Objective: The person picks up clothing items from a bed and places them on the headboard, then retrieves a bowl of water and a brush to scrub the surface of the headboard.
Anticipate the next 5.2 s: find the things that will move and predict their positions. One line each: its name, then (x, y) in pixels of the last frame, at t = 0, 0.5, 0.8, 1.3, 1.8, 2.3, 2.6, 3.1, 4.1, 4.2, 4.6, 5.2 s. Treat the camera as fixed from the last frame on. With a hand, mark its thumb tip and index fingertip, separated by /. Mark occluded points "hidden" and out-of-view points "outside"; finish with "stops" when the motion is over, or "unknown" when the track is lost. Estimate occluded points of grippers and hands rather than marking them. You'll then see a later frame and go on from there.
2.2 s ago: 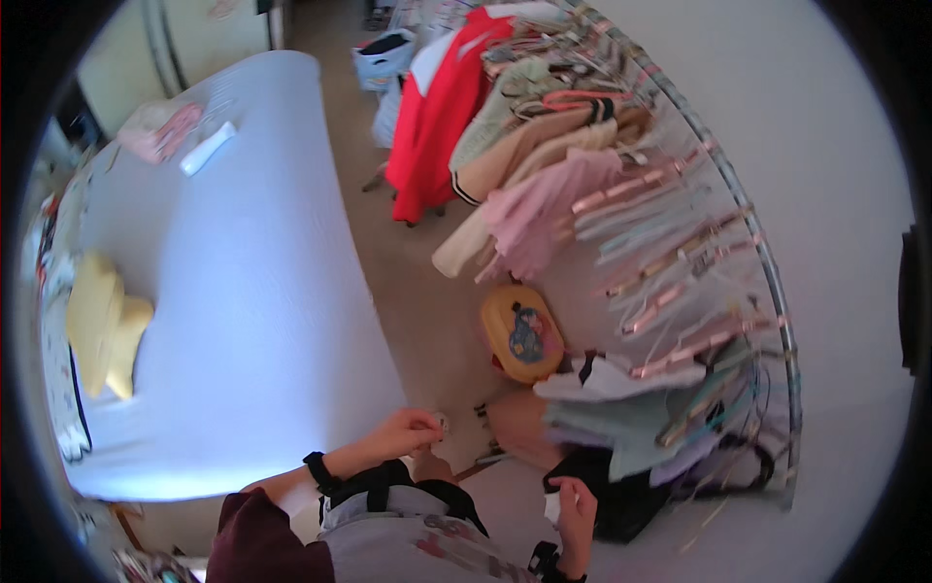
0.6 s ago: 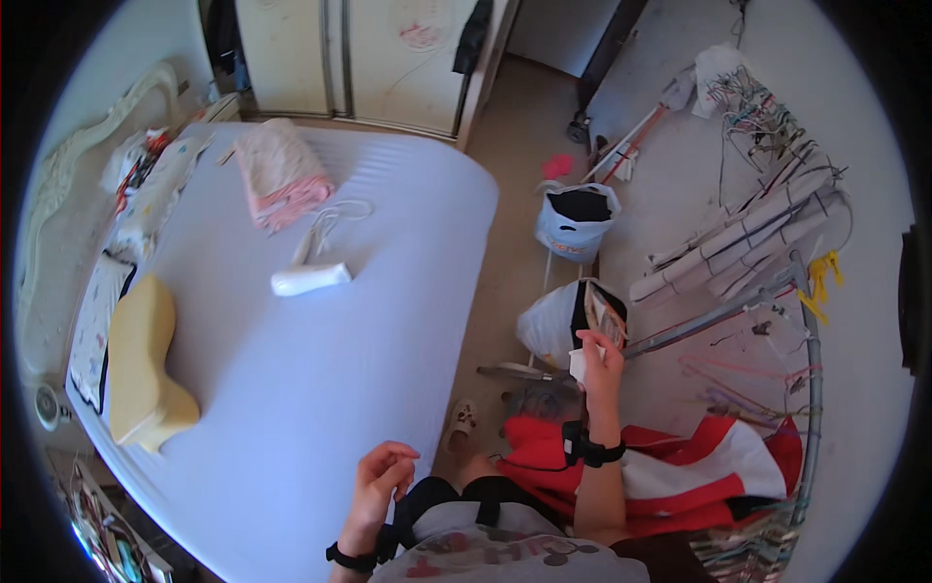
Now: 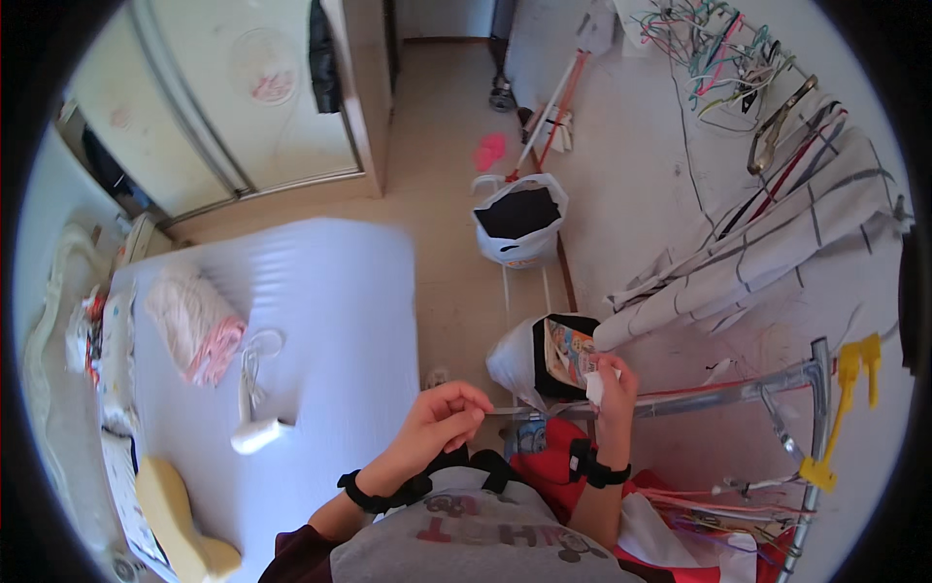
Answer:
crumpled white tissue: (594, 386) (534, 227) (473, 138) (431, 67) (344, 67) (229, 108) (195, 126) (157, 152) (111, 250) (115, 256) hidden hidden
left hand: (480, 411)/(489, 409) (426, 167)/(433, 170) (400, 129)/(403, 131) (379, 62)/(384, 63) (300, 67)/(302, 66) (211, 129)/(211, 127) (180, 153)/(181, 152) (157, 152)/(154, 163) (75, 268)/(76, 273) (72, 274)/(73, 279) (68, 296)/(70, 306) (83, 337)/(85, 354)
right hand: (604, 358)/(594, 360) (540, 207)/(533, 208) (473, 125)/(467, 131) (425, 62)/(425, 66) (334, 66)/(337, 69) (220, 109)/(223, 112) (187, 124)/(190, 129) (155, 150)/(152, 157) (109, 248)/(111, 249) (113, 255)/(115, 255) (115, 266)/(117, 267) (99, 310)/(99, 315)

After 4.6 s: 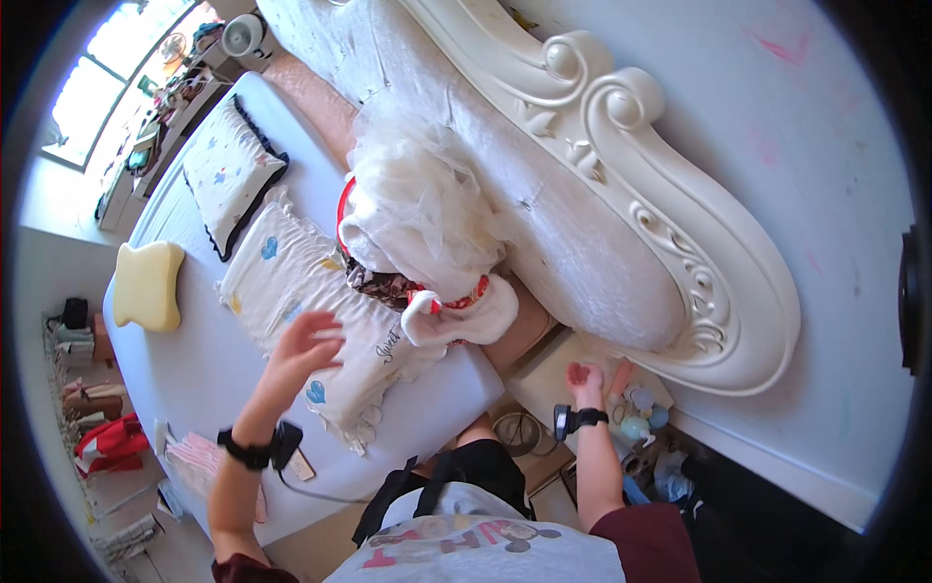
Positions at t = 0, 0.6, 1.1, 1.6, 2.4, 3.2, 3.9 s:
red garment with white fleece lining: (437, 289) (427, 284) (418, 276) (414, 281) (438, 272) (353, 142) (435, 236)
cream tulle dress: (415, 189) (423, 180) (418, 151) (341, 84) (324, 143) stops
dark brown patterned garment: (376, 283) (376, 283) (376, 283) (376, 283) (385, 227) (328, 75) (313, 107)
left hand: (335, 343)/(335, 316) (446, 199)/(406, 187) (347, 100)/(351, 105) outside (382, 248)/(377, 194) (304, 51)/(288, 57) (405, 173)/(406, 159)
right hand: (587, 362)/(582, 362) (451, 307)/(473, 281) (512, 370)/(506, 356) (498, 404)/(498, 391) (543, 393)/(545, 358) (425, 244)/(407, 198) (601, 270)/(604, 201)

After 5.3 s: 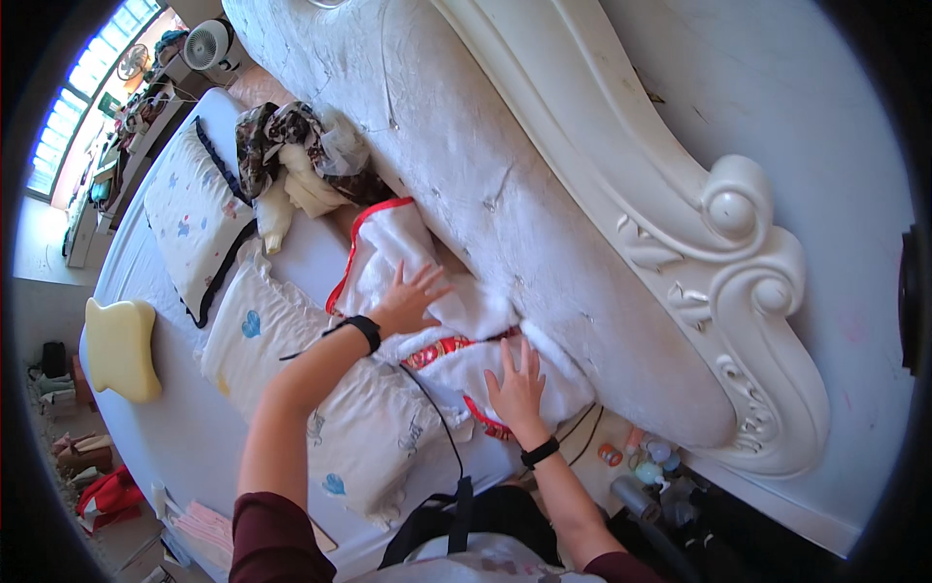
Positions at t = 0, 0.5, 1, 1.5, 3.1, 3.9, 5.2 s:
red garment with white fleece lining: (451, 328) (453, 320) (453, 316) (445, 309) (462, 320) (465, 289) (451, 307)
left hand: (438, 326)/(453, 285) (449, 256)/(450, 235) (440, 289)/(435, 266) (427, 221)/(425, 204) (469, 252)/(457, 219) (516, 299)/(510, 278) (432, 306)/(409, 264)
right hand: (491, 374)/(504, 344) (499, 334)/(523, 320) (505, 341)/(524, 326) (468, 309)/(497, 284) (525, 351)/(550, 341) (513, 322)/(532, 299) (512, 354)/(530, 329)

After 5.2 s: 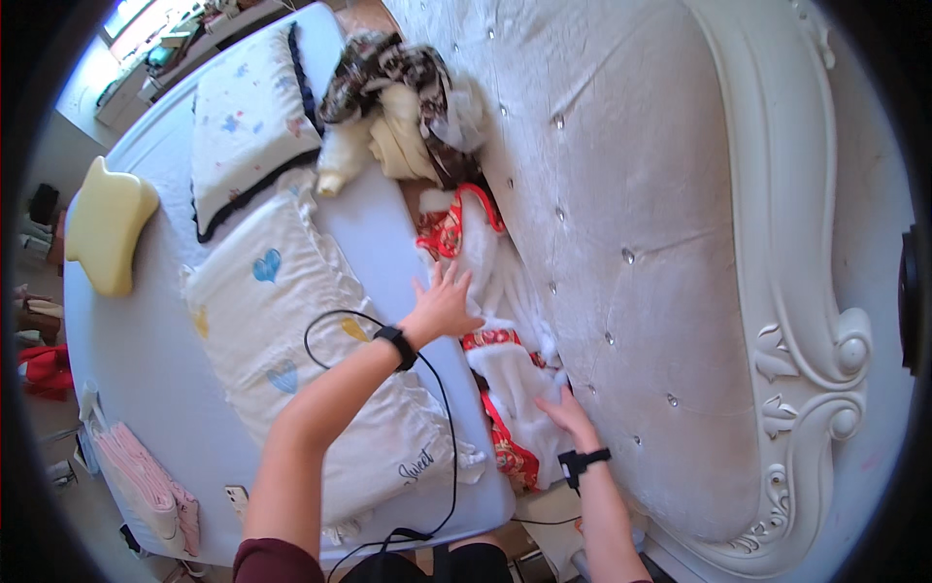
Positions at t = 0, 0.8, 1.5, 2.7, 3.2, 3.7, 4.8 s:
cream tulle dress: (393, 138) (393, 138) (350, 107) (318, 38) (316, 45) stops
dark brown patterned garment: (403, 80) (403, 80) (385, 50) (447, 60) outside (546, 54) (450, 186)
left hand: (479, 326)/(468, 271) (302, 345)/(250, 286) (310, 340)/(255, 292) unknown
right hand: (535, 401)/(555, 380) (407, 98)/(467, 58) (426, 71)/(428, 61) (457, 9)/(441, 3) outside unknown

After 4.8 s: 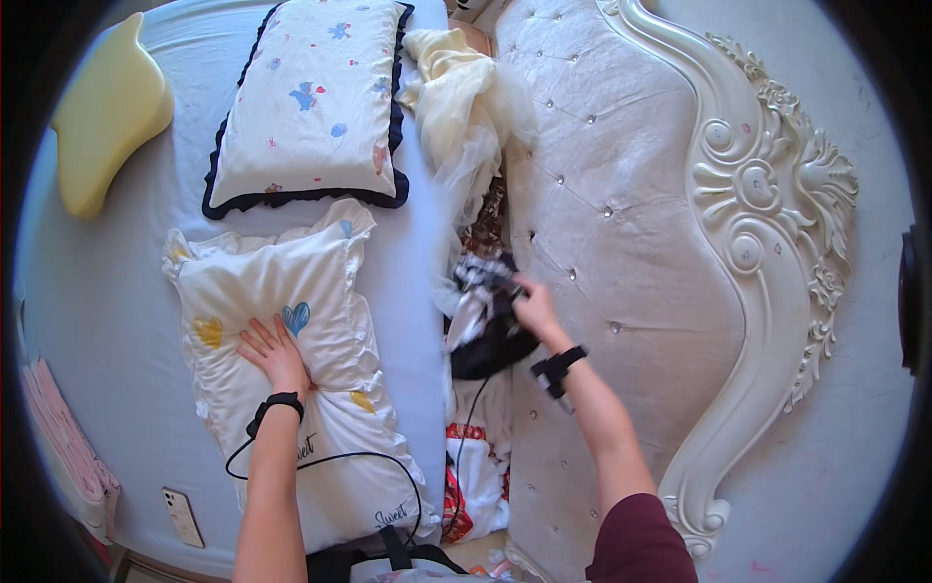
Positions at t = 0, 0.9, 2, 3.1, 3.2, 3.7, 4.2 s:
dark brown patterned garment: (488, 299) (491, 255) (539, 314) (465, 265) (469, 252) (479, 246) (503, 259)
right hand: (515, 294)/(509, 279) (496, 320)/(485, 305) (718, 277)/(718, 214) (458, 215)/(484, 203) (452, 253)/(479, 229) (452, 286)/(488, 258) (536, 427)/(530, 381)

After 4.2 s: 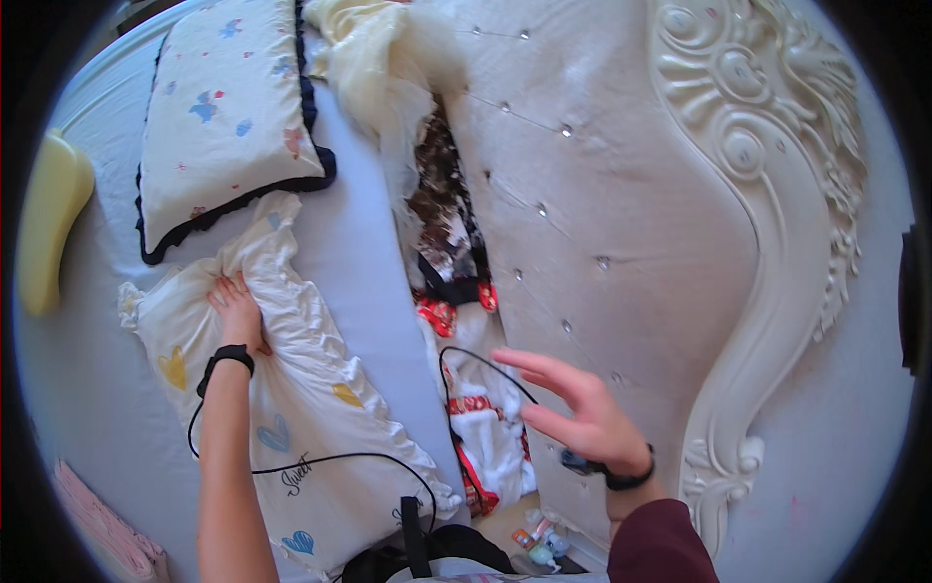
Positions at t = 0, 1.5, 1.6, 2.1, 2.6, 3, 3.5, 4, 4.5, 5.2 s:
left hand: (261, 350)/(233, 272) (257, 351)/(234, 263) (255, 346)/(233, 259) (233, 329)/(208, 285) (420, 479)/(425, 448) outside outside outside outside outside
right hand: (527, 414)/(511, 357) (427, 262)/(461, 233) (432, 269)/(462, 243) unknown

